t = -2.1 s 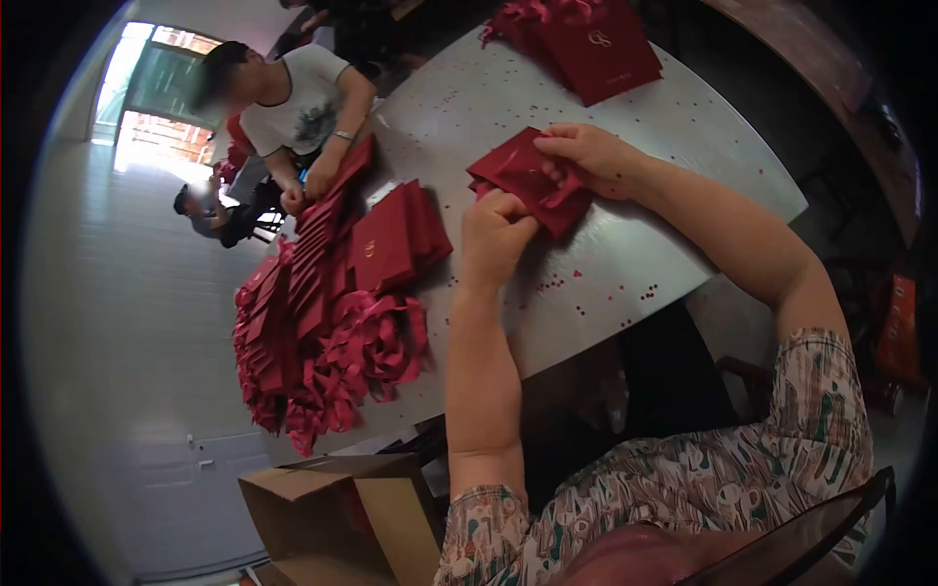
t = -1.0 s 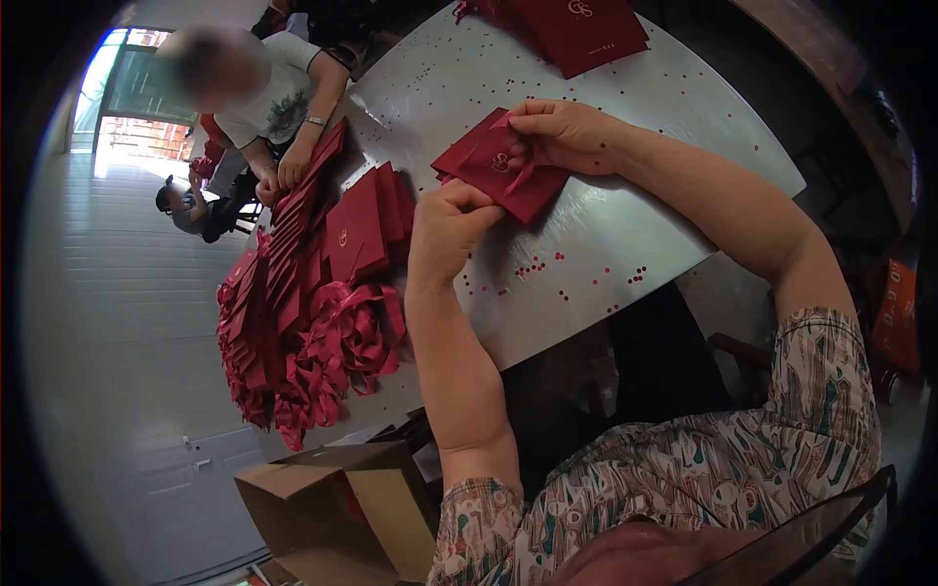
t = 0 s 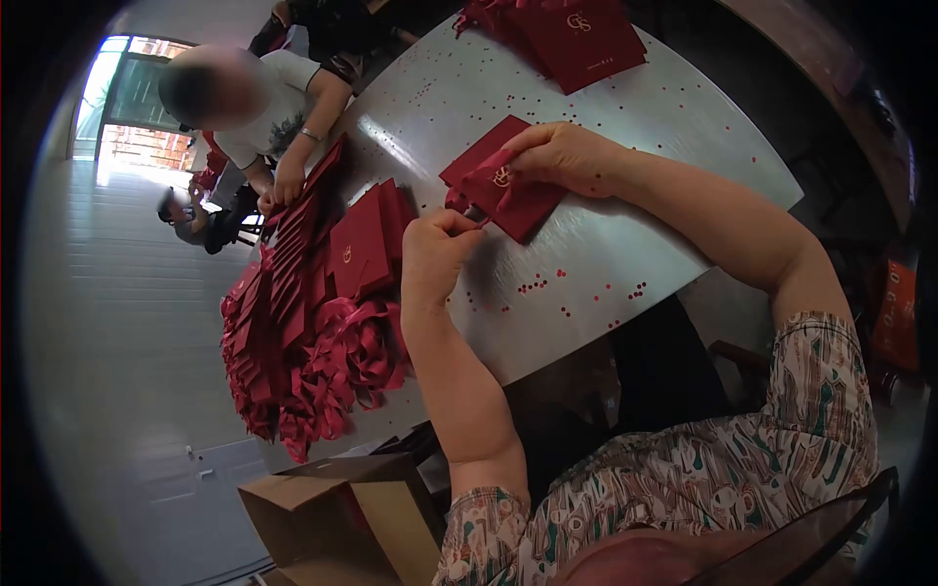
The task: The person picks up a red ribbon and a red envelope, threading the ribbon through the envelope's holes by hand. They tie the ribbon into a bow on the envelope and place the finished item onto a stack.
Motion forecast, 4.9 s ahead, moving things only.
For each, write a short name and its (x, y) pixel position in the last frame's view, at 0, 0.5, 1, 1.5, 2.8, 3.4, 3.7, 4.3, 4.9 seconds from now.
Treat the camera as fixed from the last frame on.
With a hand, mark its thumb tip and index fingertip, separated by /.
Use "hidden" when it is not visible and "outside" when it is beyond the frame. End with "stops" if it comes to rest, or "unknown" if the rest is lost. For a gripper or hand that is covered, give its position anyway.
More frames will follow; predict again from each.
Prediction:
red paper gift bag with gold logo: (504, 179) (504, 178) (504, 177) (505, 183) (501, 171) (497, 180) (498, 177) (524, 142) (582, 28)
red satin ribbon: (488, 173) (498, 170) (510, 175) (505, 176) (482, 165) (462, 199) (462, 193) (456, 137) outside
left hand: (482, 238)/(475, 233) (482, 226)/(481, 241) (494, 223)/(478, 211) (500, 236)/(494, 227) (454, 197)/(458, 193) (406, 221)/(406, 216) (428, 200)/(423, 210) (483, 188)/(474, 189) (470, 184)/(459, 168)
right hand: (513, 165)/(497, 159) (517, 151)/(503, 142) (515, 147)/(513, 144) (513, 149)/(501, 135) (512, 145)/(496, 139) (514, 145)/(501, 142) (513, 148)/(499, 146) (517, 119)/(506, 104) (607, 10)/outside

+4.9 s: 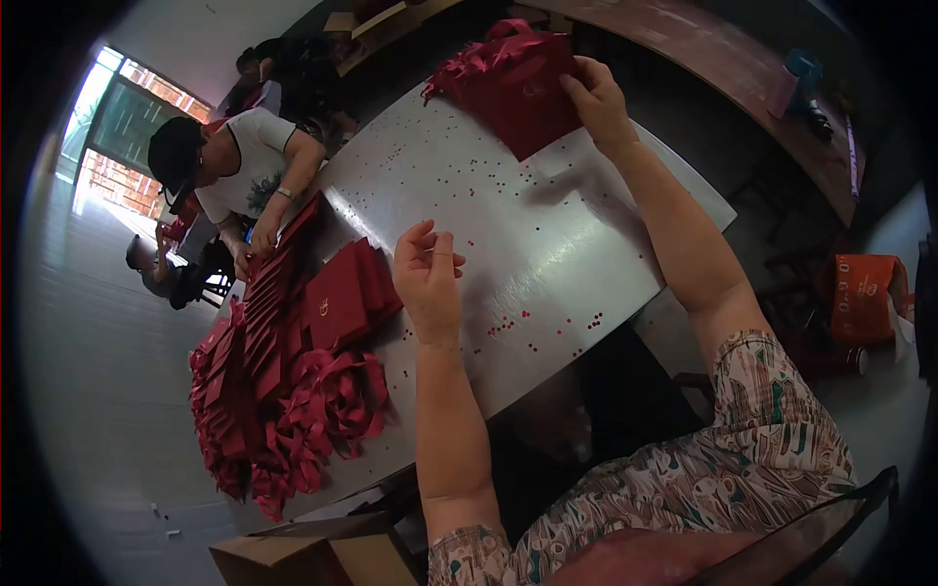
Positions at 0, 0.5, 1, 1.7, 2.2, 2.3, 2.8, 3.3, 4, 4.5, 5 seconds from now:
red satin ribbon: (509, 41) (535, 68) stops
red paper gift bag with gold logo: (336, 297) (336, 297) (336, 297) (365, 277) (365, 340) (365, 340) (365, 340) (439, 275) (488, 251) (482, 254) (481, 262)
red satin ribbon: hidden hidden hidden hidden hidden (361, 401) (302, 266) (496, 220) (582, 191) (564, 196) (560, 199)
left hand: (444, 238)/(433, 224) (444, 232)/(440, 223) (497, 251)/(487, 240) (523, 294)/(519, 285) (542, 290)/(536, 281) (543, 290)/(537, 282) (542, 291)/(538, 283) (426, 268)/(409, 273) (429, 254)/(416, 244) (418, 252)/(420, 247) (431, 251)/(427, 246)
right hand: (559, 79)/(561, 62) (567, 94)/(592, 62) (397, 291)/(348, 270) (409, 263)/(375, 255) (379, 384)/(373, 388) (383, 399)/(378, 403) (303, 283)/(307, 275) (524, 212)/(511, 217) (482, 188)/(485, 183) (471, 213)/(464, 201) (467, 225)/(452, 219)

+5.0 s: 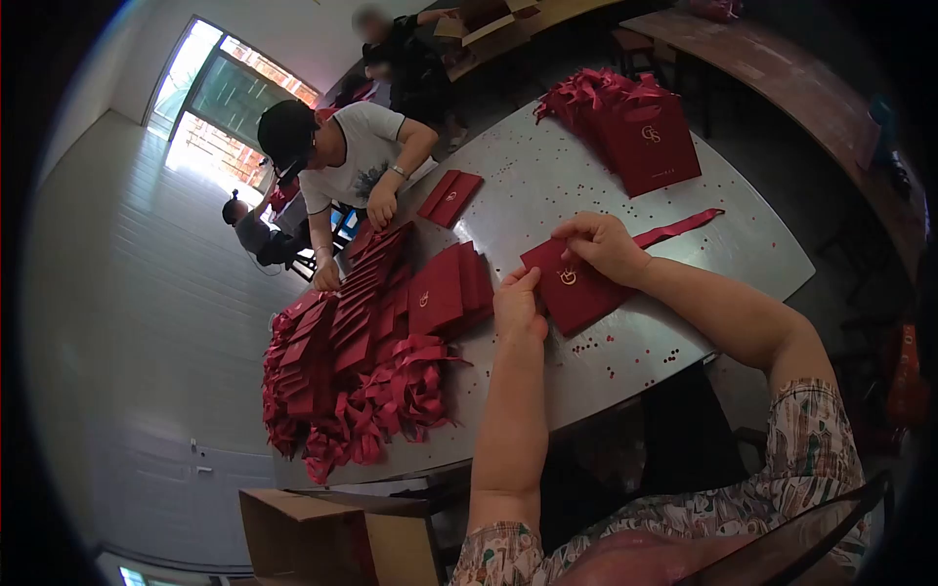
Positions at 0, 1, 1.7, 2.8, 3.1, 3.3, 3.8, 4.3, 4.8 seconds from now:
red paper gift bag with gold logo: (577, 283) (582, 275) (583, 281) (583, 272) (583, 272) (589, 268) (604, 274) (603, 282) (607, 282)
left hand: (533, 265)/(530, 259) (531, 255)/(542, 246) (536, 261)/(536, 261) (527, 252)/(539, 250) (542, 265)/(544, 260) (548, 255)/(547, 251) (561, 259)/(562, 258) stops
right hand: (570, 246)/(557, 238) (567, 241)/(564, 236) (563, 255)/(559, 250) (564, 247)/(565, 247) (565, 259)/(568, 255) stops

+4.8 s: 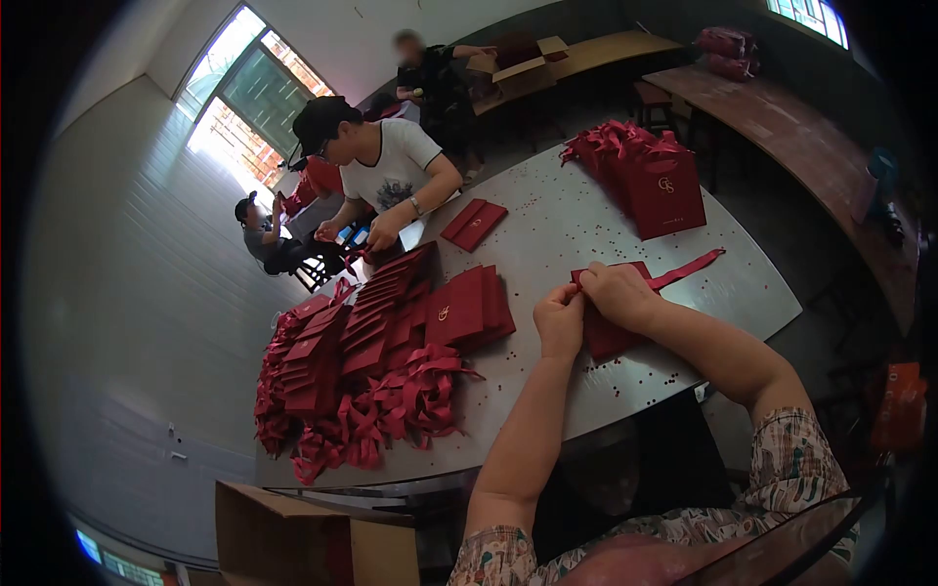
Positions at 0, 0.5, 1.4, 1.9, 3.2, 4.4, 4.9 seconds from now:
red paper gift bag with gold logo: (617, 312) (609, 312) (612, 313) (612, 311) (612, 311) (622, 310) (598, 295)
red satin ribbon: (668, 277) (669, 276) (670, 274) (671, 275) (673, 274) (680, 272) (654, 228)
right hand: (593, 288)/(590, 285) (584, 290)/(588, 284) (588, 287)/(593, 279) (587, 287)/(592, 279) (586, 288)/(593, 280) (591, 290)/(588, 283) (671, 213)/(663, 207)

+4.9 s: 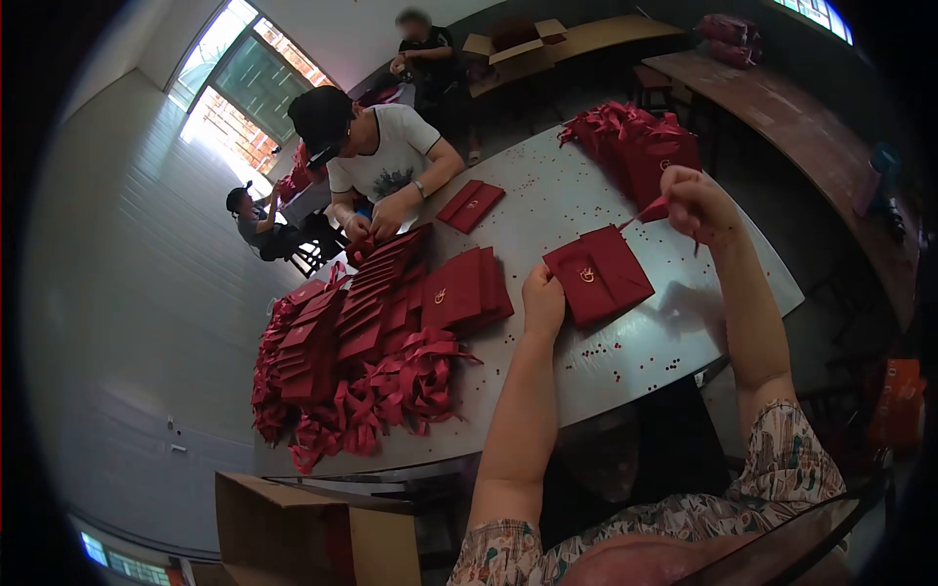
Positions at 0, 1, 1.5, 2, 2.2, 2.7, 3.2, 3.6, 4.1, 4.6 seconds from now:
red satin ribbon: (657, 209) (586, 266) (588, 251) (585, 247) (578, 247) (578, 253) (575, 253) (576, 252) (573, 248) (582, 248)
left hand: (564, 267)/(564, 266) (517, 283)/(513, 282) (578, 285)/(572, 292) (574, 284)/(569, 271) (564, 281)/(557, 268) (576, 286)/(569, 273) (580, 291)/(572, 275) (570, 276)/(564, 271) (566, 275)/(561, 271) (569, 279)/(567, 276)
right hand: (675, 195)/(667, 189) (597, 232)/(595, 247) (602, 235)/(593, 232) (596, 247)/(589, 247) (592, 262)/(588, 257) (592, 267)/(583, 262) (591, 267)/(583, 265) (590, 261)/(583, 257) (587, 275)/(585, 270) (582, 281)/(586, 279)

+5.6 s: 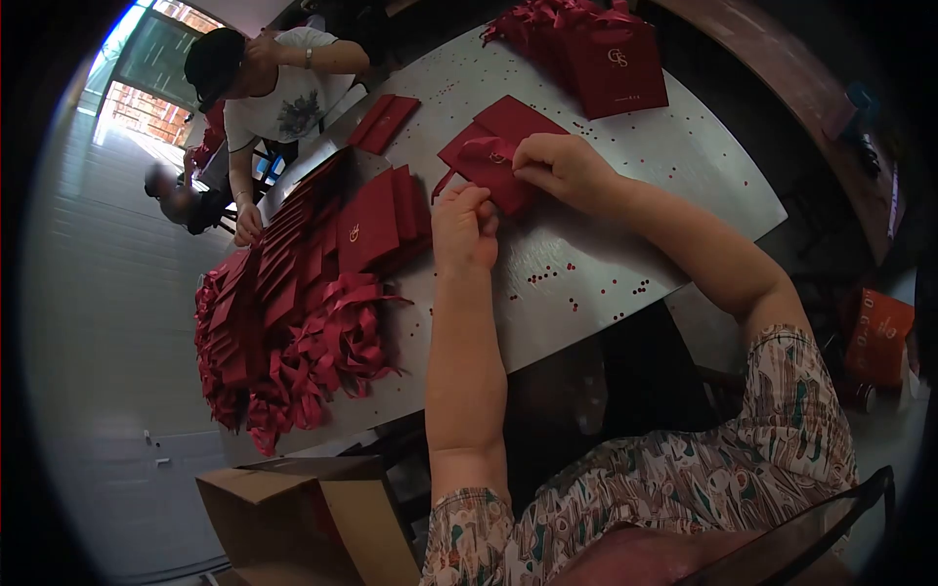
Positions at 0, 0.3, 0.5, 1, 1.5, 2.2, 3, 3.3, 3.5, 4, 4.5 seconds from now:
red paper gift bag with gold logo: (504, 155) (521, 157) (522, 163) (535, 167) (526, 170) (519, 171) (530, 183) stops
red satin ribbon: (485, 149) (495, 147) (494, 146) (506, 145) (499, 148) (520, 184) (548, 171) (549, 176) (529, 171) stops
left hand: (487, 189)/(469, 188) (493, 187)/(480, 181) (494, 185)/(481, 180) (500, 184)/(495, 181) (493, 184)/(487, 182) (493, 181)/(488, 180) (519, 209)/(522, 215) (511, 212)/(511, 213) (493, 228)/(490, 225) (512, 223)/(509, 217) (512, 212)/(516, 209)
right hand: (524, 174)/(524, 167) (514, 184)/(517, 179) (517, 185)/(519, 180) (520, 193)/(521, 186) (514, 193)/(512, 190) (527, 161)/(533, 156) (534, 135)/(528, 132) (531, 141)/(526, 137) (531, 139)/(523, 130) (543, 164)/(513, 126) (542, 162)/(513, 123)

